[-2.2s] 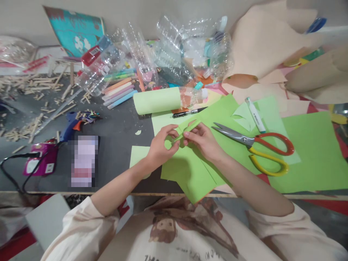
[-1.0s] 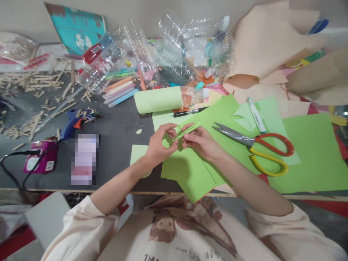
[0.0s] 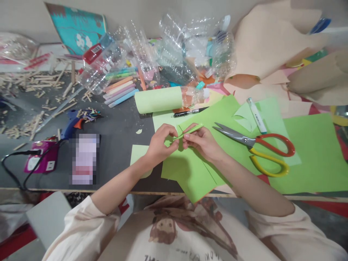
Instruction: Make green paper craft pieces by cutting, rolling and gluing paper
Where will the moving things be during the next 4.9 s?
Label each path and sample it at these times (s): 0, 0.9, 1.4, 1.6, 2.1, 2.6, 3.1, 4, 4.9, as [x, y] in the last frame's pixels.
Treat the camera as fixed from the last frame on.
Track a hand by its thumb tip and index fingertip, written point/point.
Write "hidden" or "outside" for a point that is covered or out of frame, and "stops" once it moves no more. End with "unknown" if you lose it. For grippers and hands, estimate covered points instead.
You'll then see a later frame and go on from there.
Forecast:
left hand: [175, 139]/[175, 140] [175, 138]/[173, 139] [176, 138]/[173, 140] [176, 138]/[173, 140] [177, 139]/[178, 140] [177, 137]/[178, 138] [177, 136]/[179, 138] [177, 137]/[183, 135] [181, 136]/[176, 138]
right hand: [183, 136]/[184, 138] [184, 135]/[187, 134] [184, 135]/[184, 132] [184, 135]/[184, 132] [182, 138]/[182, 133] [184, 136]/[186, 132] [186, 135]/[187, 131] [187, 132]/[185, 132] [184, 135]/[183, 134]

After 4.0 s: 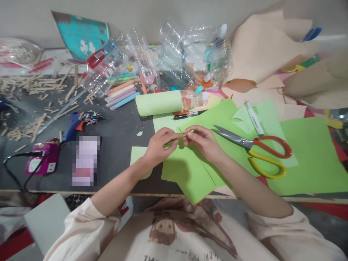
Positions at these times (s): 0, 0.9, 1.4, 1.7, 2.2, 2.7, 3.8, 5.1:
thin rolled green paper tube: [181, 136] [180, 137] [180, 137] [180, 137] [179, 137] [161, 124] [165, 135] hidden
small green paper sheet: [177, 165] [177, 165] [177, 165] [177, 165] [177, 165] [177, 165] [184, 144] [180, 151]
left hand: [177, 139]/[183, 138] [181, 138]/[176, 140] [180, 139]/[175, 140] [180, 138]/[174, 140] [177, 136]/[174, 139] [154, 126]/[159, 125] [160, 130]/[170, 131] [172, 136]/[176, 136]
right hand: [187, 134]/[184, 134] [184, 137]/[183, 136] [183, 137]/[186, 137] [181, 139]/[183, 137] [184, 137]/[187, 135] [178, 160]/[179, 153] [188, 131]/[186, 129] [187, 137]/[178, 136]

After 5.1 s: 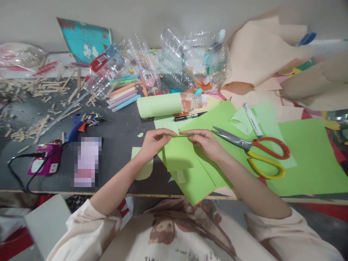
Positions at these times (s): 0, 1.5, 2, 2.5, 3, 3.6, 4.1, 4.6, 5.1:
left hand: [172, 137]/[176, 137] [177, 140]/[177, 139] [177, 139]/[177, 138] [176, 139]/[176, 138] [175, 136]/[175, 135] [176, 137]/[176, 136] [179, 143]/[180, 143] [177, 140]/[177, 139] [173, 137]/[173, 135]
right hand: [187, 138]/[178, 137] [182, 140]/[180, 139] [181, 141]/[181, 138] [183, 140]/[182, 140] [186, 136]/[185, 136] [185, 138]/[185, 138] [180, 143]/[181, 143] [183, 140]/[183, 140] [187, 136]/[186, 136]

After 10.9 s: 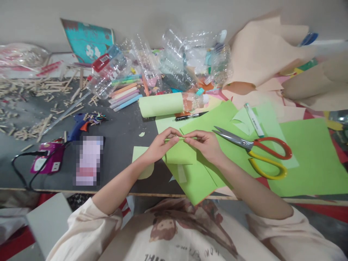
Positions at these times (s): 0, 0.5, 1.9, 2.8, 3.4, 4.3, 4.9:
left hand: [182, 137]/[180, 137] [181, 138]/[178, 141] [178, 139]/[178, 134] [175, 137]/[179, 138] [175, 138]/[177, 128] [179, 135]/[173, 144] [181, 138]/[177, 141]
right hand: [182, 140]/[181, 140] [183, 139]/[179, 135] [182, 137]/[184, 143] [183, 137]/[183, 142] [185, 134]/[187, 144] stops

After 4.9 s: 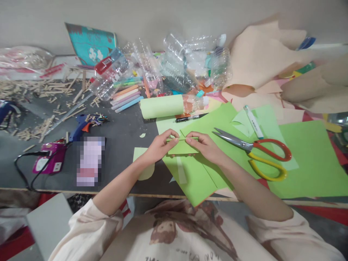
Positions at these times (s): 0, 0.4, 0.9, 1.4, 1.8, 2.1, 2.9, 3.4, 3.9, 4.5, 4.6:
left hand: [182, 139]/[177, 142] [182, 139]/[178, 146] [182, 139]/[179, 144] [184, 141]/[180, 141] [182, 140]/[179, 141] [179, 137]/[172, 148] [182, 139]/[175, 146] [180, 138]/[174, 146] [183, 140]/[174, 143] [186, 146]/[172, 149] [186, 147]/[173, 149]
right hand: [183, 139]/[185, 146] [185, 136]/[185, 145] [184, 140]/[185, 144] [182, 140]/[184, 142] [183, 139]/[186, 146] [184, 139]/[187, 145] [185, 137]/[190, 146] [185, 138]/[188, 146] [179, 147]/[186, 152] [175, 153]/[182, 154] [175, 154]/[182, 154]

